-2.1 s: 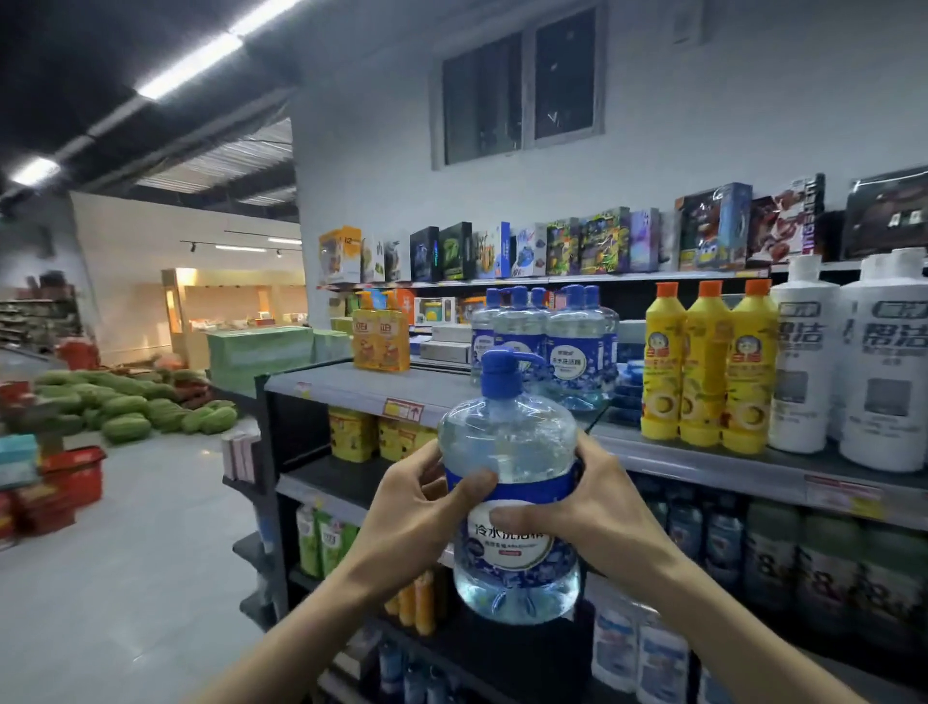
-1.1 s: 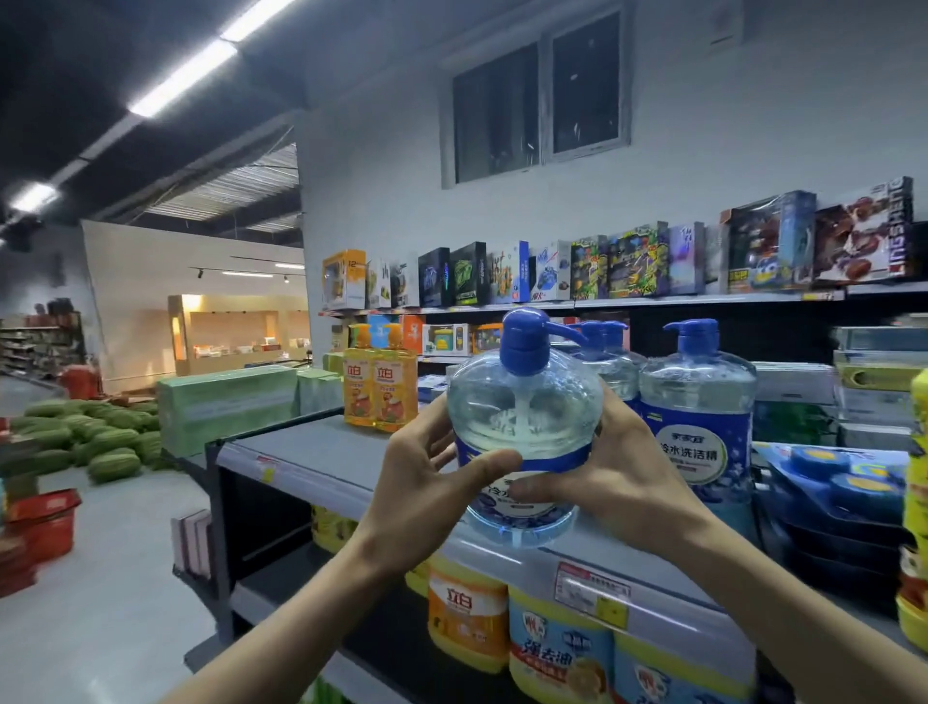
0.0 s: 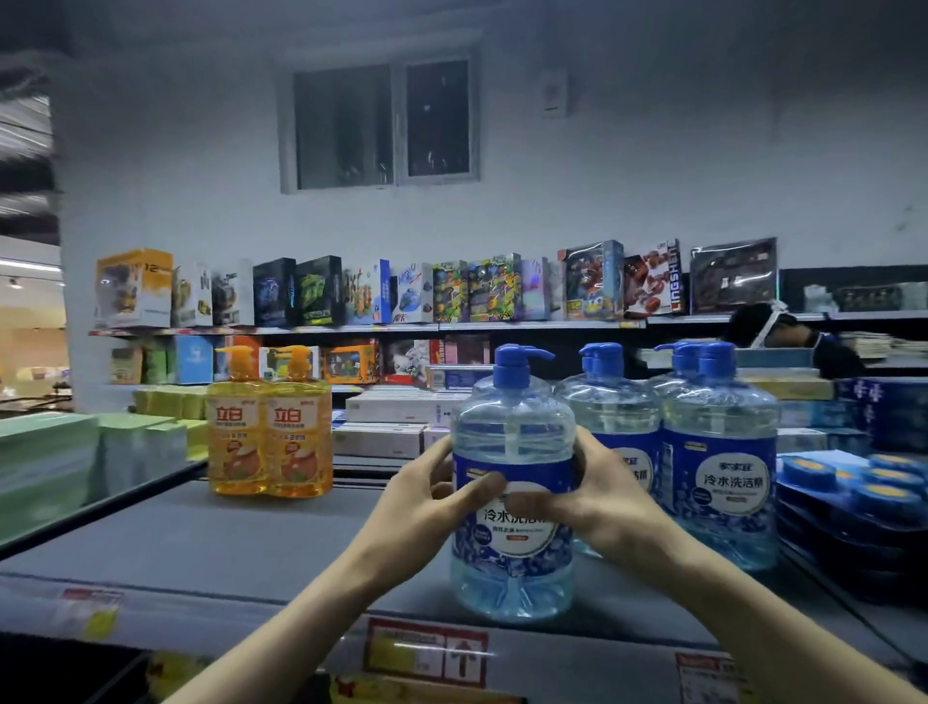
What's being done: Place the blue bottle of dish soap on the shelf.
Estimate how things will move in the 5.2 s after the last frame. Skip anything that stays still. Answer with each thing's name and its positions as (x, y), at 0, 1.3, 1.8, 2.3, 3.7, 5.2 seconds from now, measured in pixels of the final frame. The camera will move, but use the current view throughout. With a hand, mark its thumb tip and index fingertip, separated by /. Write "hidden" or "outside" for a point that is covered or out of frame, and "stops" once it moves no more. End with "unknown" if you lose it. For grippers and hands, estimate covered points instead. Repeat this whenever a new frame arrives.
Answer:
blue pump bottle of dish soap: (512, 494) (505, 459) (506, 456) (506, 453) hidden hidden
left hand: (503, 472)/(497, 429) (492, 513)/(489, 489) (480, 499)/(476, 494) (479, 494)/(480, 485) unknown
right hand: (504, 508)/(518, 435) (507, 513)/(557, 521) (509, 516)/(560, 532) (508, 518)/(561, 535) unknown

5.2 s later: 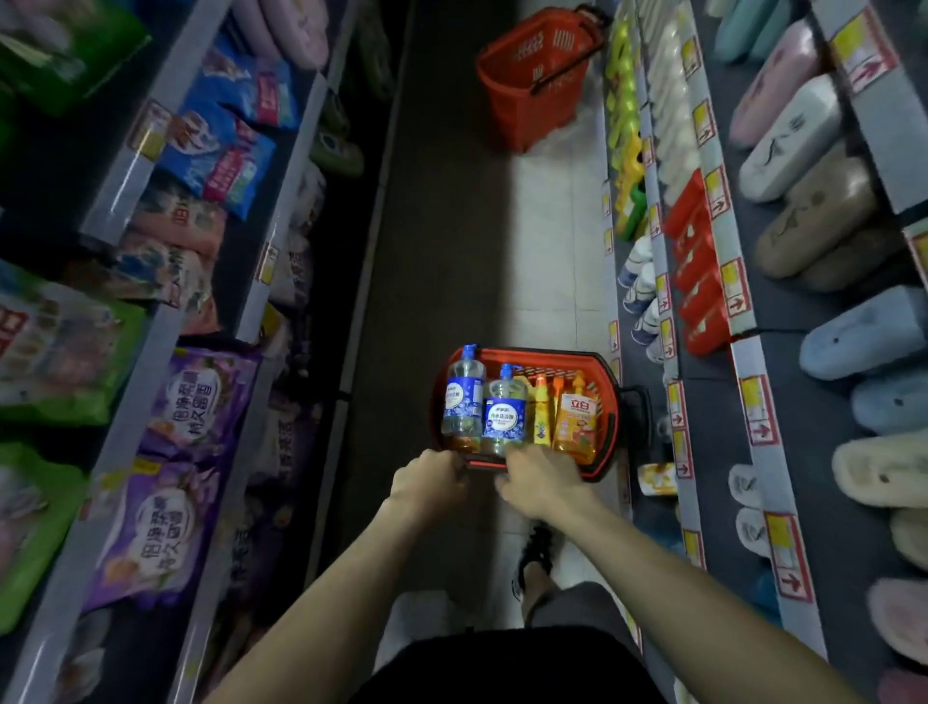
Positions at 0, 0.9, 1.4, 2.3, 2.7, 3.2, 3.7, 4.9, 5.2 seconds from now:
blue pump bottle of dish soap: (464, 401) (464, 401) (466, 399) (468, 403) (471, 397) (475, 362) (468, 265) (417, 176) (341, 258)
left hand: (466, 476)/(463, 473) (446, 406)/(448, 412) (450, 400)/(449, 406) (444, 412)/(453, 416) (446, 411)/(455, 415) (435, 385)/(452, 387) (415, 284)/(435, 297) (419, 122)/(407, 110) (325, 206)/(304, 195)
right hand: (498, 472)/(512, 459) (476, 395)/(486, 389) (469, 362)/(488, 367) (445, 374)/(475, 367) (453, 366)/(475, 360) (461, 324)/(490, 315) (458, 226)/(495, 205) (399, 97)/(408, 38) (343, 242)/(319, 181)

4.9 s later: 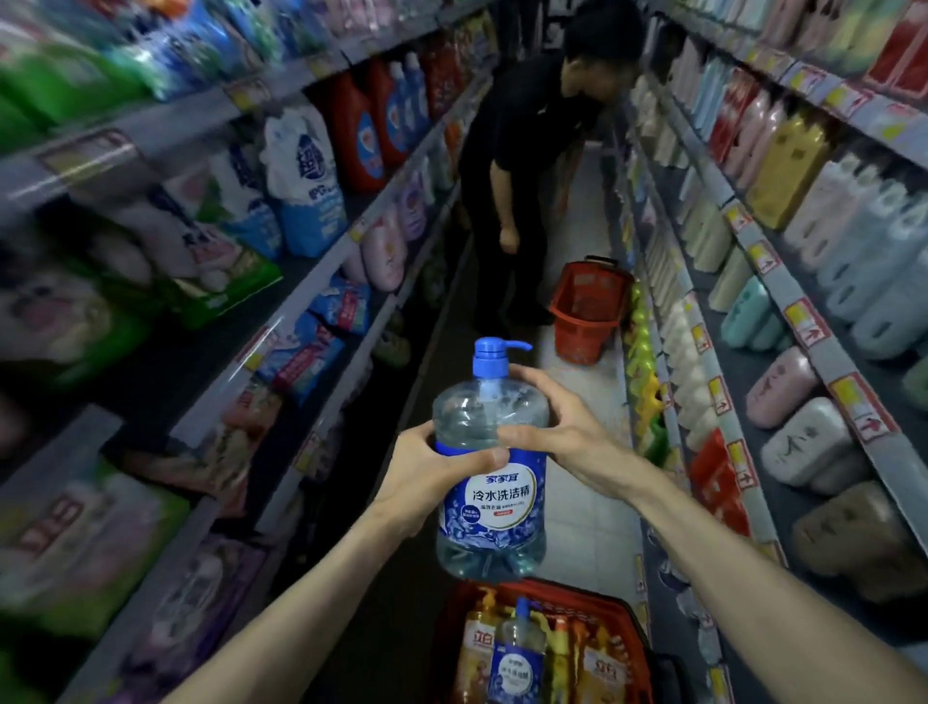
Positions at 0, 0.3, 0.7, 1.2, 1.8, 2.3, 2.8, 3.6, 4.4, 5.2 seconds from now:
blue pump bottle of dish soap: (490, 472) (411, 543) outside hidden hidden hidden hidden hidden hidden hidden
left hand: (507, 455)/(491, 424) (419, 521)/(396, 490) outside unknown
right hand: (494, 431)/(499, 371) (424, 546)/(406, 465) outside unknown

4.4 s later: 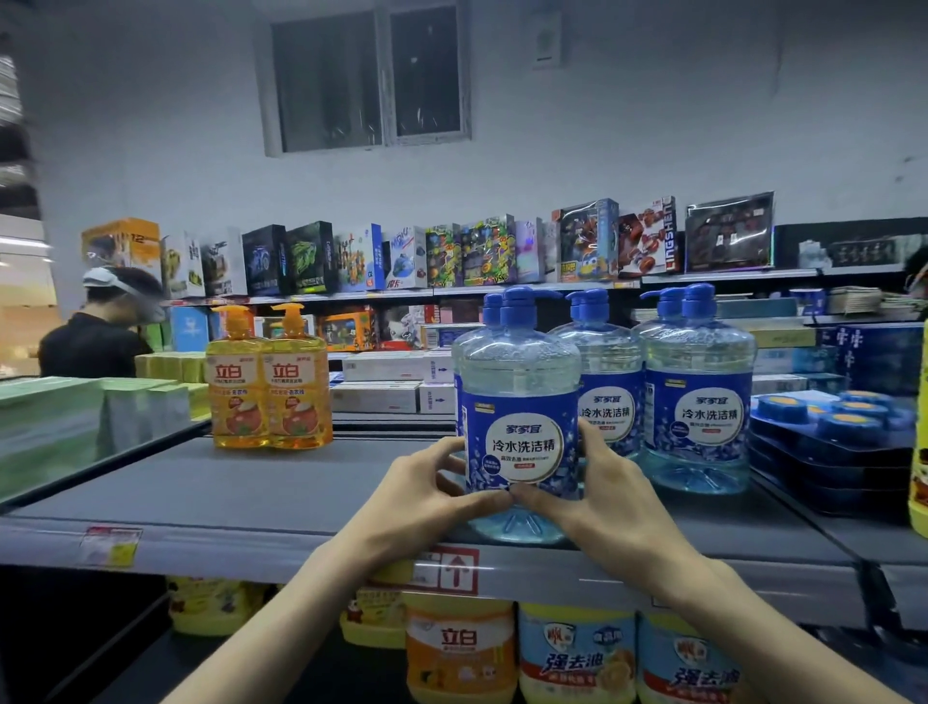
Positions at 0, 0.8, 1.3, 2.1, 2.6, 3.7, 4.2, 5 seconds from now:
blue pump bottle of dish soap: (519, 428) (497, 420) (497, 420) (517, 421) stops
left hand: (506, 494)/(492, 439) (487, 487)/(474, 454) (492, 488)/(481, 454) (669, 553)/(592, 468) outside unknown
right hand: (510, 491)/(540, 433) (509, 489)/(522, 459) (509, 488)/(523, 459) (789, 569)/(773, 509) outside unknown

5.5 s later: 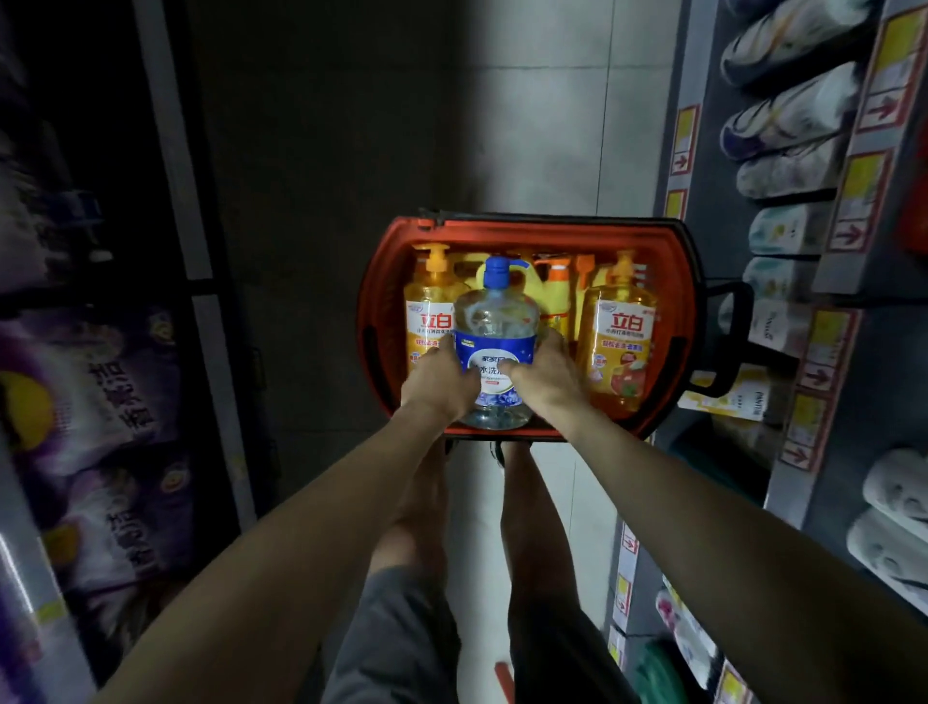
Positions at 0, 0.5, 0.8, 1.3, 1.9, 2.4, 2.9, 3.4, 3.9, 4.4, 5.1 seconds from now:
blue pump bottle of dish soap: (496, 353) (495, 352) (497, 355) (539, 359) outside hidden hidden hidden hidden hidden hidden
left hand: (474, 367)/(457, 348) (471, 363)/(465, 348) (472, 366)/(467, 351) (507, 365)/(508, 357) unknown
right hand: (500, 363)/(537, 333) (482, 374)/(501, 348) (480, 377)/(508, 354) (518, 395)/(560, 346) unknown

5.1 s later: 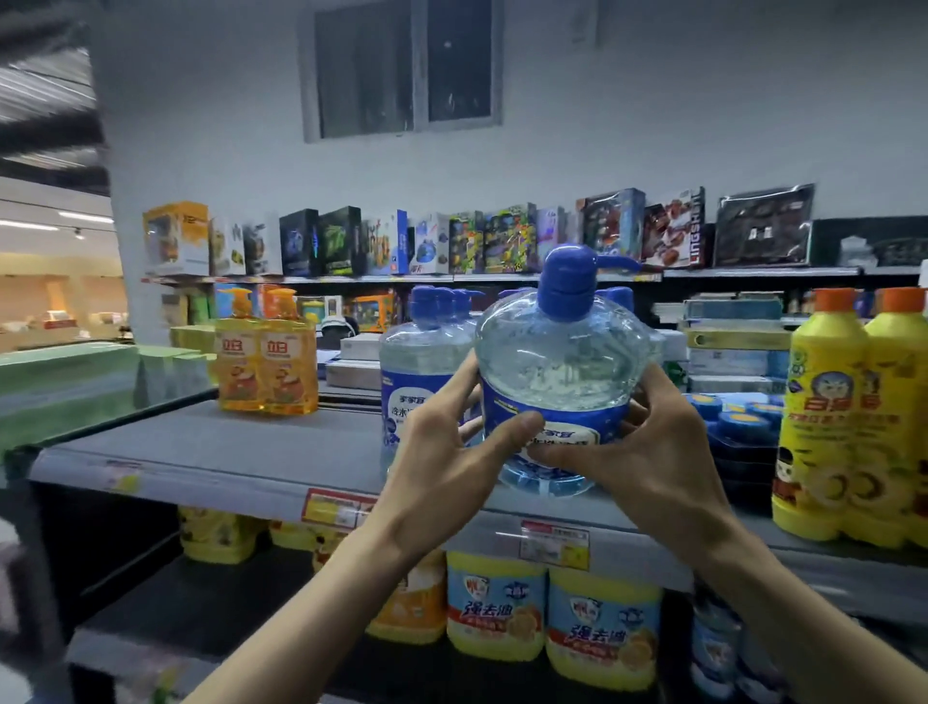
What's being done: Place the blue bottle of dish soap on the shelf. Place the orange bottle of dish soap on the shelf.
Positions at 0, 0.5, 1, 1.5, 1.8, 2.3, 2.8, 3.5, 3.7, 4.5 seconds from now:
blue pump bottle of dish soap: (561, 385) (540, 411) (535, 413) (531, 413) (521, 406) stops
left hand: (529, 413)/(510, 350) (527, 395)/(515, 370) (471, 431)/(460, 381) (425, 425)/(408, 391) (433, 439)/(400, 392) (435, 448)/(397, 406) (435, 449)/(397, 408) (440, 448)/(405, 415) (422, 473)/(395, 437) outside
right hand: (533, 462)/(585, 363) (520, 449)/(551, 389) (519, 445)/(554, 405) (505, 448)/(577, 386) (499, 443)/(555, 392) (500, 461)/(552, 418) (607, 443)/(656, 420) (591, 464)/(629, 442) (597, 503)/(632, 455) outside

